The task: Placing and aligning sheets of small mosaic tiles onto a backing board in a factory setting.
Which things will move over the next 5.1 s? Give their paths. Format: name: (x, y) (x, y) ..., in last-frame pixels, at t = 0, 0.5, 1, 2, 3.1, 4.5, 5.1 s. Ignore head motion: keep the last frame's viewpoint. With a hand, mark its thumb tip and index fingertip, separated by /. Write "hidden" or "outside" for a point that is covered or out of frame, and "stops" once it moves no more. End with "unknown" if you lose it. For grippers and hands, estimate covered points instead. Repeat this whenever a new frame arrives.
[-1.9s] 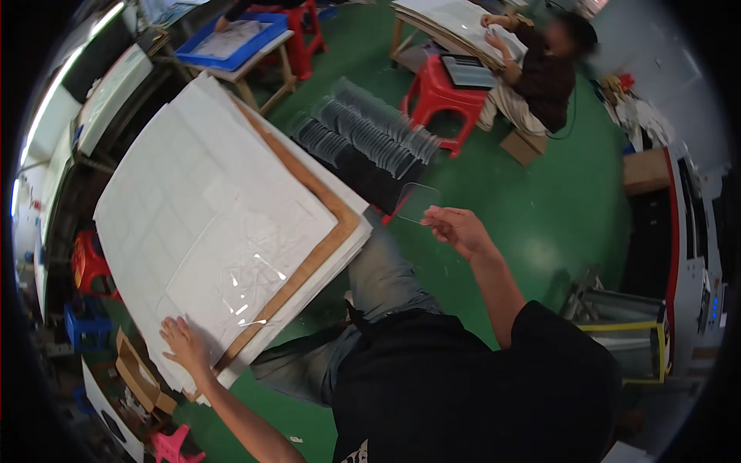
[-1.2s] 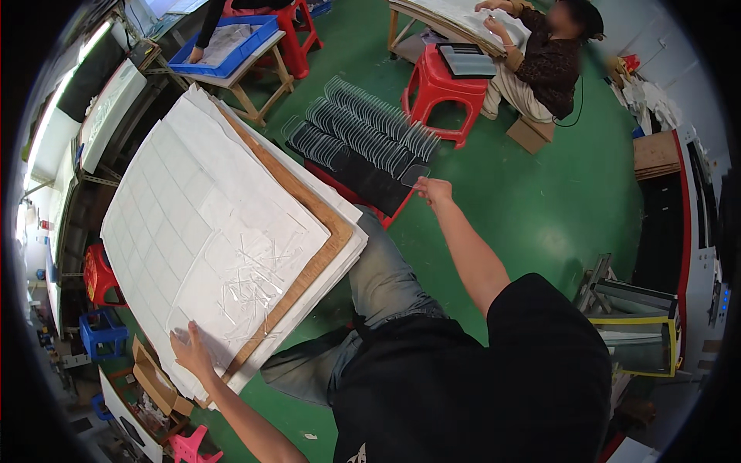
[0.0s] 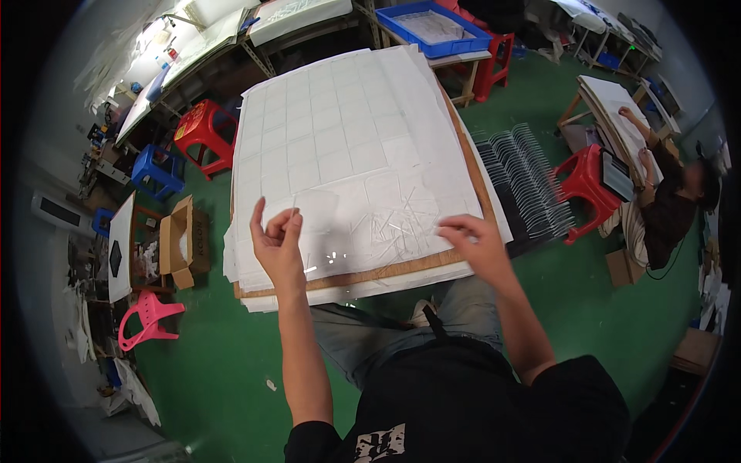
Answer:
clear rounded glass piece: (315, 211) (344, 231) (353, 224) (537, 279) (554, 231) hidden hidden
left hand: (295, 218)/(264, 201) (324, 238)/(302, 224) (330, 231)/(312, 219) (232, 223)/(209, 225) (273, 227)/(250, 228) (385, 253)/(351, 216) (371, 221)/(374, 220)
right hand: (445, 234)/(441, 226) (371, 217)/(366, 217) (369, 226)/(368, 224) (548, 269)/(545, 271) (557, 234)/(551, 241) (394, 216)/(389, 214) (396, 197)/(391, 196)

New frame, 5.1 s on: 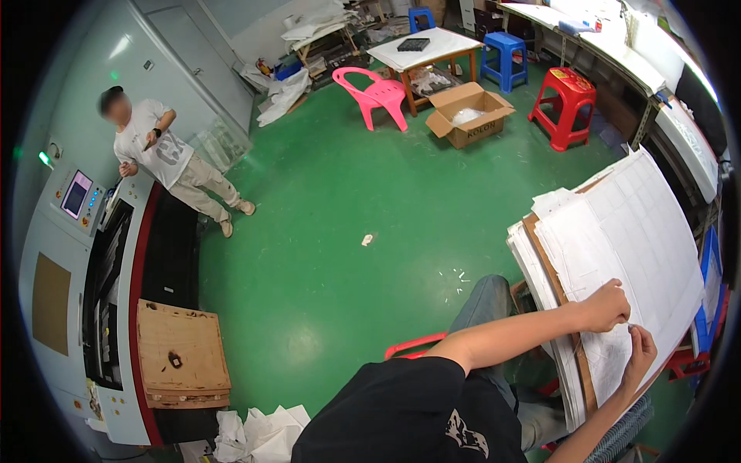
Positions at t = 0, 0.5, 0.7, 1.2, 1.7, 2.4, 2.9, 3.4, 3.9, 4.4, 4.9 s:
clear rounded glass piece: (624, 326) (616, 308) (619, 315) (620, 295) (621, 299) (623, 313) (616, 314) (615, 324) (590, 414) outside outside
left hand: (619, 318)/(618, 320) (614, 294)/(615, 294) (615, 301)/(616, 299) (610, 282)/(611, 279) (614, 286)/(615, 282) (620, 298)/(619, 293) (617, 295)/(617, 295) (609, 319)/(609, 316) (515, 346)/(509, 346) (489, 314)/(477, 285) (481, 314)/(471, 284)
right hand: (635, 331)/(633, 325) (627, 330)/(628, 323) (627, 332)/(627, 325) (624, 320)/(623, 317) (623, 318)/(624, 313) (628, 329)/(627, 324) (625, 328)/(620, 325) (616, 336)/(612, 331) (604, 427)/(602, 420) outside outside

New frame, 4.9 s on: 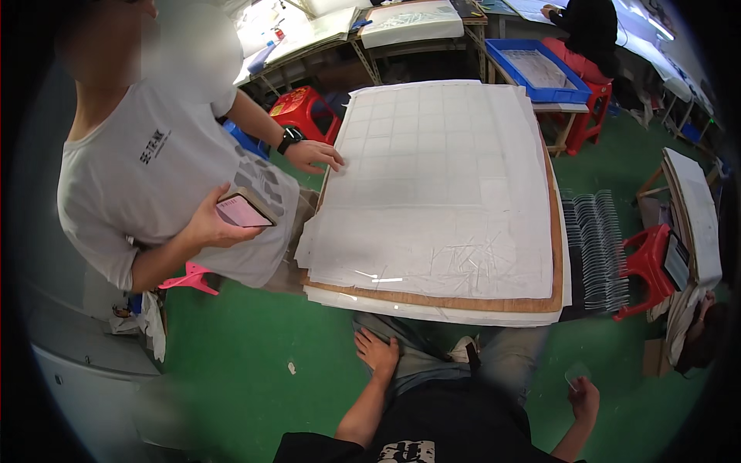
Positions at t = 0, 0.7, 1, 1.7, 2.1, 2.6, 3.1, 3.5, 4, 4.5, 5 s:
clear rounded glass piece: (577, 374) (582, 358) (579, 355) (578, 350) (585, 329) (590, 313) (593, 307) (597, 307) hidden hidden hidden
right hand: (585, 379)/(581, 379) (587, 365)/(583, 363) (584, 361)/(581, 358) (584, 350)/(579, 349) (589, 333)/(585, 331) (595, 318)/(591, 317) (599, 311)/(592, 312) (603, 313)/(595, 316) (604, 307)/(597, 318) (537, 252)/(538, 244) (525, 258)/(526, 247)

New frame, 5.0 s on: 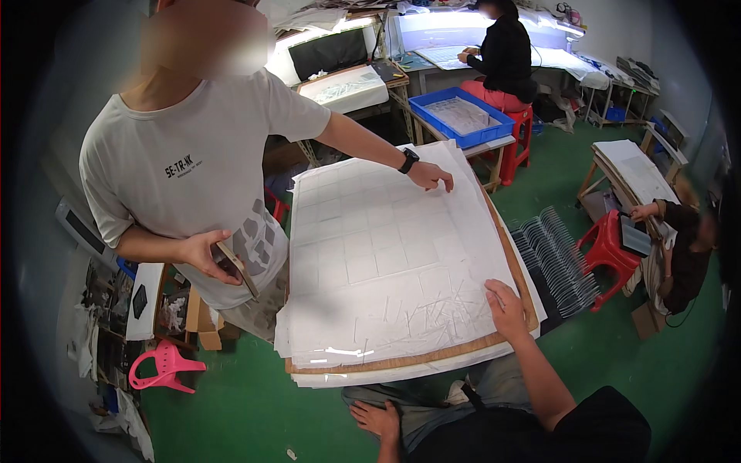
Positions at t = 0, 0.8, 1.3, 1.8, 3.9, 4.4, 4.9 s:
right hand: (490, 297)/(489, 287) (488, 299)/(486, 289) (495, 296)/(493, 287) (596, 320)/(572, 291) unknown

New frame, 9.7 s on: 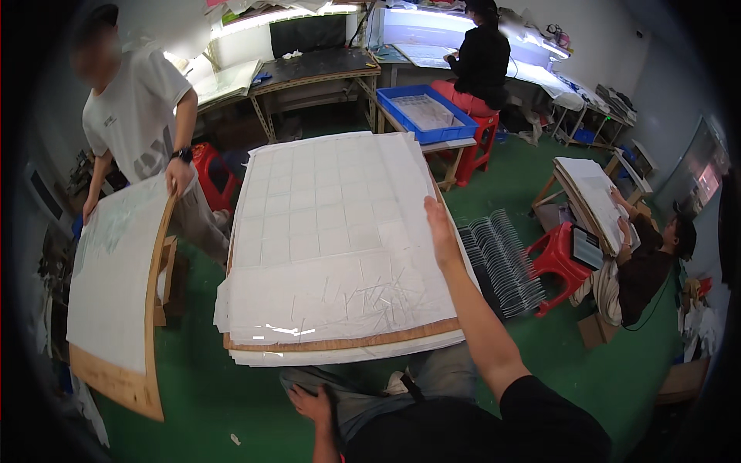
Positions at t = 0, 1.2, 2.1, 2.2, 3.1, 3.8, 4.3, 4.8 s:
clear rounded glass piece: hidden hidden hidden hidden (379, 172) (378, 162) (366, 162) (346, 188)
left hand: (320, 389)/(294, 390) (295, 301)/(280, 302) (294, 308)/(278, 309) (297, 308)/(281, 307) (292, 312)/(278, 313) (295, 312)/(281, 312) (291, 268)/(283, 265) (332, 199)/(331, 198)
right hand: (441, 206)/(428, 194) (395, 152)/(389, 153) (389, 155)/(386, 154) (386, 161)/(384, 154) (379, 167)/(382, 160) (372, 165)/(382, 150) (370, 155)/(371, 156) (361, 182)/(358, 181)

